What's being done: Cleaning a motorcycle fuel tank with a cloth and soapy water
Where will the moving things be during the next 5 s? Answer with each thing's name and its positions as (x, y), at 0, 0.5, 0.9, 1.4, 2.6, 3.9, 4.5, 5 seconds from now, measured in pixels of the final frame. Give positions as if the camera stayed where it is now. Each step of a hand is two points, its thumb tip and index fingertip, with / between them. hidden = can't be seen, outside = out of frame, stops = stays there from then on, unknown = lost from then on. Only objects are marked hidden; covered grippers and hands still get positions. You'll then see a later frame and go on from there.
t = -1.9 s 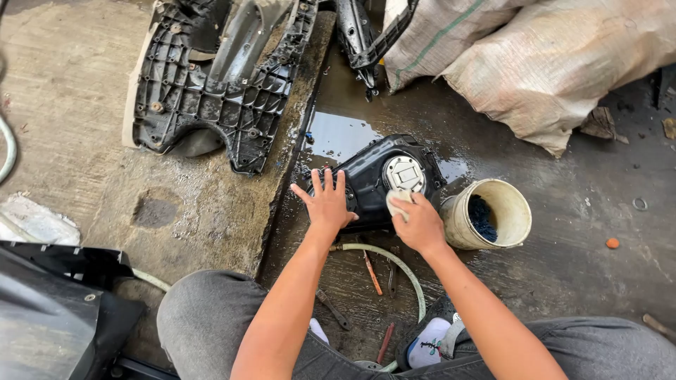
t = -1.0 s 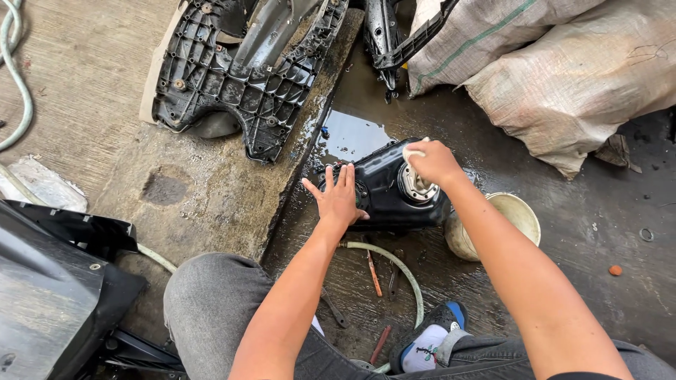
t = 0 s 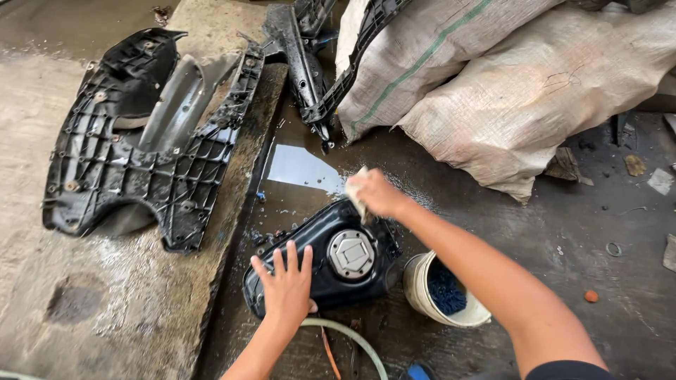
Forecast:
black motorcycle fuel tank: (325, 260) (329, 257) (328, 259) (332, 254) (333, 257) (331, 257) (306, 306) (306, 306)
small beige cloth: (357, 191) (364, 191) (354, 196) (377, 213) (394, 207) (396, 233) (336, 264) (242, 261)
left hand: (309, 307)/(304, 247) (312, 309)/(307, 245) (310, 309)/(308, 248) (314, 306)/(309, 246) (317, 308)/(310, 248) (315, 305)/(309, 242) (341, 280)/(336, 246) (223, 235)/(238, 228)
right hand: (361, 194)/(362, 183) (365, 192)/(368, 186) (357, 195)/(350, 190) (376, 221)/(376, 202) (391, 198)/(385, 202) (396, 239)/(400, 229) (350, 255)/(339, 231) (258, 310)/(235, 265)

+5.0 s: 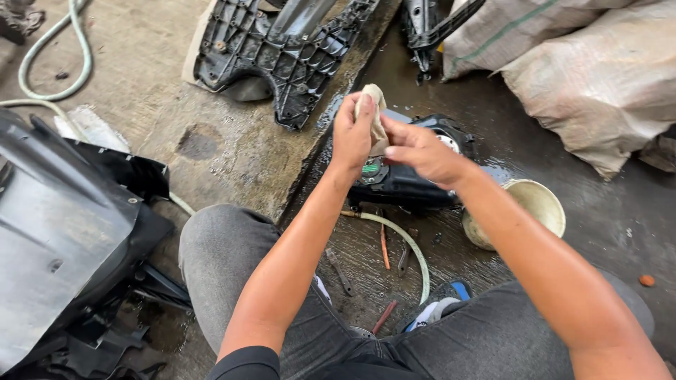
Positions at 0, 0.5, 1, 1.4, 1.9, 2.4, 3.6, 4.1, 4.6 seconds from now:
small beige cloth: (374, 118) (354, 150) (364, 158) (333, 156) (362, 162) (371, 153) (382, 157) (383, 146) (394, 136)
left hand: (363, 95)/(370, 97) (352, 145)/(352, 151) (366, 156)/(357, 154) (321, 143)/(329, 150) (359, 148)/(355, 149) (379, 156)/(369, 154) (389, 150)/(378, 151) (390, 138)/(380, 134) (399, 143)/(389, 131)
right hand: (382, 154)/(372, 116) (423, 152)/(435, 134) (421, 150)/(434, 135) (421, 151)/(434, 134) (421, 151)/(434, 135) (421, 152)/(434, 135) (422, 150)/(435, 135) (419, 152)/(433, 137) (444, 156)/(455, 141)

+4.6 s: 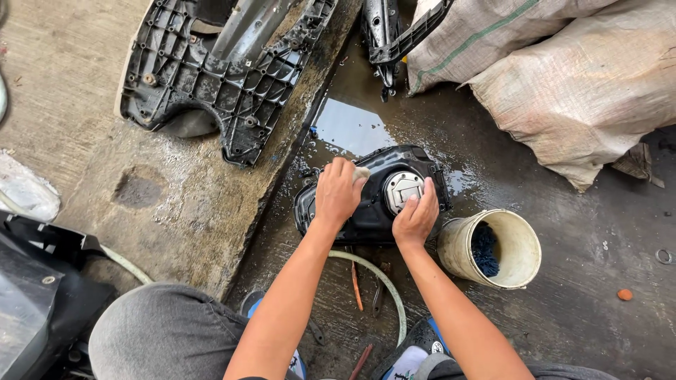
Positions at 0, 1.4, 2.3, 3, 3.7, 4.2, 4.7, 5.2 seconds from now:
black motorcycle fuel tank: (374, 197) (374, 200) (374, 199) (374, 196) (372, 196) (376, 197) (384, 220) (392, 200)
small beige cloth: (359, 175) (311, 192) (302, 188) (311, 225) (327, 229) (293, 241) (354, 205) (371, 242)
left hand: (366, 182)/(353, 170) (313, 187)/(303, 179) (303, 180)/(299, 174) (308, 219)/(301, 224) (325, 227)/(316, 231) (266, 236)/(284, 227) (331, 189)/(361, 177) (379, 199)/(366, 186)
right hand: (416, 197)/(427, 178) (412, 192)/(420, 178) (413, 189)/(423, 176) (411, 187)/(421, 174) (411, 186)/(422, 174) (414, 183)/(428, 171) (346, 227)/(355, 189) (366, 250)/(365, 229)

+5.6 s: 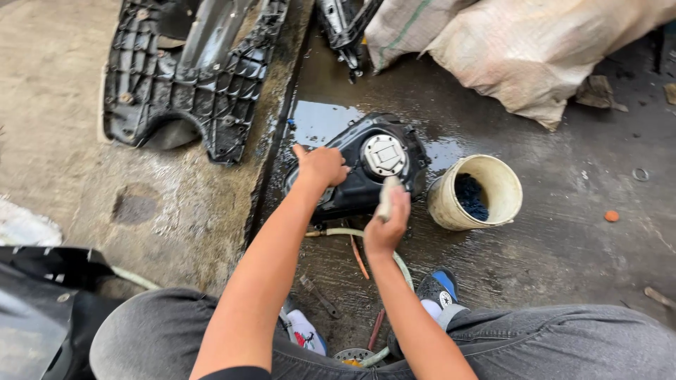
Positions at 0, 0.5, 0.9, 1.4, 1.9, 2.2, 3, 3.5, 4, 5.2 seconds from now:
black motorcycle fuel tank: (359, 169) (369, 167) (367, 170) (374, 164) (363, 157) (360, 157) (361, 155) (360, 153) (361, 150) (354, 145)
small beige cloth: (389, 196) (354, 208) (425, 177) (465, 188) (433, 160) (422, 163) (426, 172) (406, 185) (352, 203) (347, 183)
left hand: (345, 167)/(335, 168) (357, 176)/(337, 178) (385, 188)/(373, 139) (398, 180)/(375, 134) (381, 164)/(360, 123) (384, 162)/(361, 122) (386, 161)/(362, 120) (385, 158)/(360, 119) (383, 151)/(359, 114) (384, 134)/(353, 114)
right hand: (382, 204)/(390, 188) (357, 218)/(348, 207) (418, 184)/(428, 167) (468, 186)/(479, 187) (425, 165)/(435, 153) (415, 175)/(424, 156) (421, 168)/(421, 155) (388, 189)/(415, 175) (345, 213)/(359, 189) (330, 203)/(348, 174)

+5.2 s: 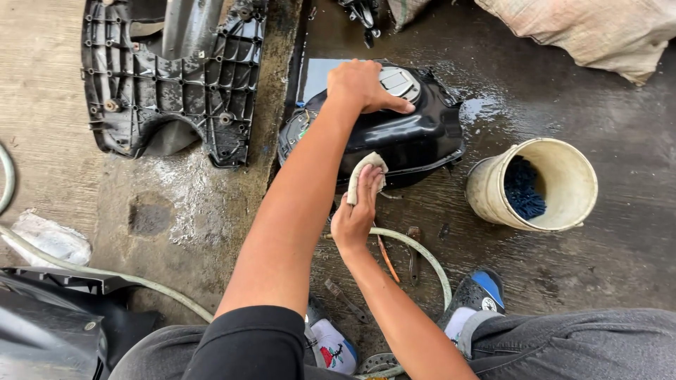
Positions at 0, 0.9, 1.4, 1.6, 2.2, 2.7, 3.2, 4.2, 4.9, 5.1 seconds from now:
black motorcycle fuel tank: (372, 129) (379, 132) (374, 125) (373, 124) (371, 130) (367, 131) (372, 143) (358, 135) (354, 140) (346, 142)
small beige cloth: (365, 174) (325, 177) (334, 175) (370, 169) (474, 166) (462, 150) (462, 175) (446, 171) (454, 167) (421, 151)
left hand: (411, 111)/(372, 86) (392, 105)/(380, 68) (384, 95)/(378, 62) (385, 94)/(378, 59) (382, 96)/(374, 63) (396, 112)/(372, 73) (400, 122)/(380, 80) (285, 171)/(272, 163) (301, 192)/(271, 165) (303, 191)/(270, 162)
right hand: (347, 198)/(366, 165) (323, 186)/(310, 174) (342, 189)/(335, 182) (375, 183)/(369, 174) (491, 160)/(496, 161) (455, 146)/(468, 138) (456, 167)/(464, 155) (433, 155)/(451, 167) (439, 159)/(466, 164) (411, 156)/(421, 140)

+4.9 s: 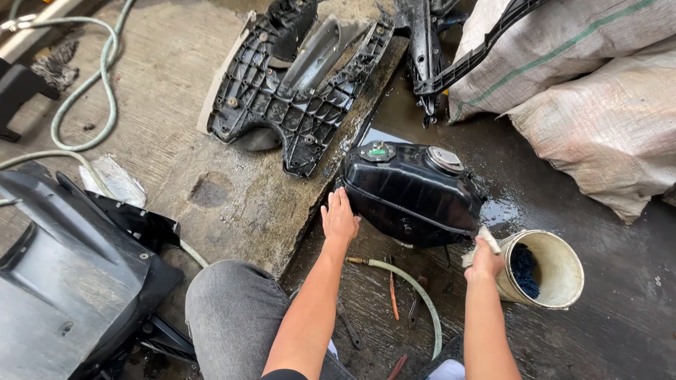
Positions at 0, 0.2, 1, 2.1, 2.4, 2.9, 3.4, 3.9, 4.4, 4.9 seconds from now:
small beige cloth: (484, 244) (479, 214) (382, 189) (462, 226) (485, 226) (364, 163) (418, 189) (452, 206) (485, 227) (474, 224)
right hand: (474, 233)/(493, 245) (470, 215)/(481, 206) (391, 193)/(381, 188) (473, 236)/(458, 224) (493, 235)/(480, 222) (371, 174)/(352, 173) (420, 203)/(405, 199) (451, 218)/(440, 212) (480, 238)/(487, 220) (472, 232)/(472, 219)

